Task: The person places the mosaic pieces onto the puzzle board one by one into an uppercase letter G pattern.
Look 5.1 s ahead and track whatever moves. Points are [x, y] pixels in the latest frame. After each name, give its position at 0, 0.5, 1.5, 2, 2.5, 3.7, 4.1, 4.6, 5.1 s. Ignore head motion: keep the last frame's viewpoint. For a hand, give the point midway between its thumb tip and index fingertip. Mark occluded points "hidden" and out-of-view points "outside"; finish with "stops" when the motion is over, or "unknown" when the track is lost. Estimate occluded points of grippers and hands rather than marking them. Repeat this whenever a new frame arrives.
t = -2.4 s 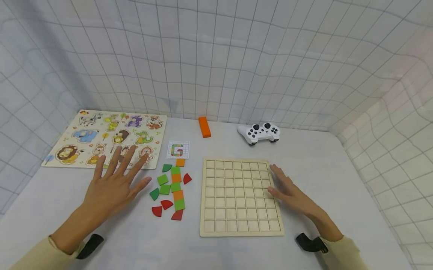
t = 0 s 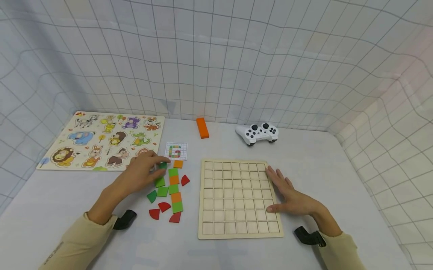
dark green quarter-circle tile: [162, 165] [166, 162] [205, 170] [216, 171] [220, 174] stops
left hand: [161, 168] [162, 166] [199, 169] [211, 170] [213, 171] [204, 171] [193, 171] [173, 182] [163, 192]

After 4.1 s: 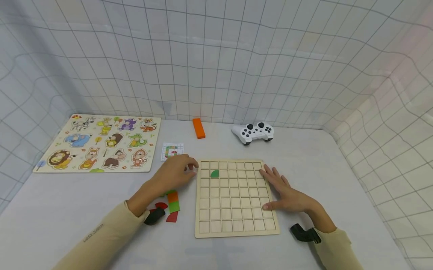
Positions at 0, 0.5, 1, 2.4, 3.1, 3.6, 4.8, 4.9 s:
light green square tile: [159, 191] [159, 191] [159, 191] [170, 183] [207, 175] [220, 172] [224, 173] [225, 173]
left hand: [189, 171] [170, 182] [160, 192] [168, 186] [203, 177] [216, 174] [220, 175] [219, 175]

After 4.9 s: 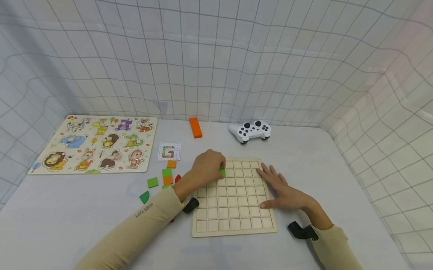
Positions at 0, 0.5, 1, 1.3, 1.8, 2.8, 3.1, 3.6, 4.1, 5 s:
orange square tile: [171, 164] [171, 164] [171, 164] [171, 164] [172, 164] [171, 159] [174, 157] [194, 159] [218, 163] [230, 172]
left hand: [216, 175] [215, 174] [184, 162] [168, 162] [163, 164] [164, 158] [170, 155] [189, 157] [212, 161] [222, 169]

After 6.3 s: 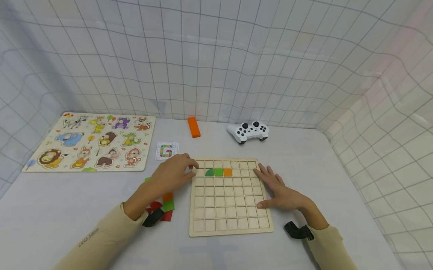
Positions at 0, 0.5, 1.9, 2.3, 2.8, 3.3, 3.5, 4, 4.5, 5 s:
dark green quarter-circle tile: hidden hidden [140, 198] [154, 193] [181, 182] [214, 175] [223, 174] [236, 172] stops
left hand: [190, 171] [153, 189] [136, 199] [150, 192] [176, 181] [209, 173] [218, 171] [230, 169] stops

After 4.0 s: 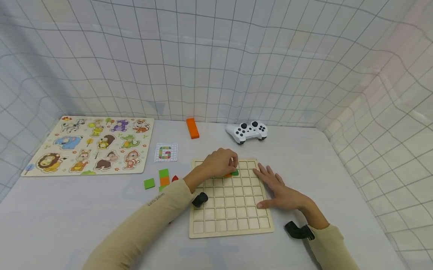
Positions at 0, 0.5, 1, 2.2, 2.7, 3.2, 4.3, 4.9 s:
left hand: [229, 169] [229, 173] [229, 172] [229, 172] [228, 172] [207, 176] [146, 182] [145, 186]

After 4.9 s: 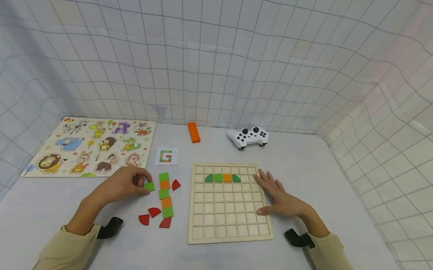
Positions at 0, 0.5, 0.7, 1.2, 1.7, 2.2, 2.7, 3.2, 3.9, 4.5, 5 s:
light green square tile: [149, 187] [150, 184] [154, 183] [171, 181] [189, 181] [206, 187] stops
left hand: [145, 189] [146, 187] [151, 186] [165, 184] [183, 183] [200, 189] [203, 190] [203, 190] [202, 189] [192, 189] [166, 187]

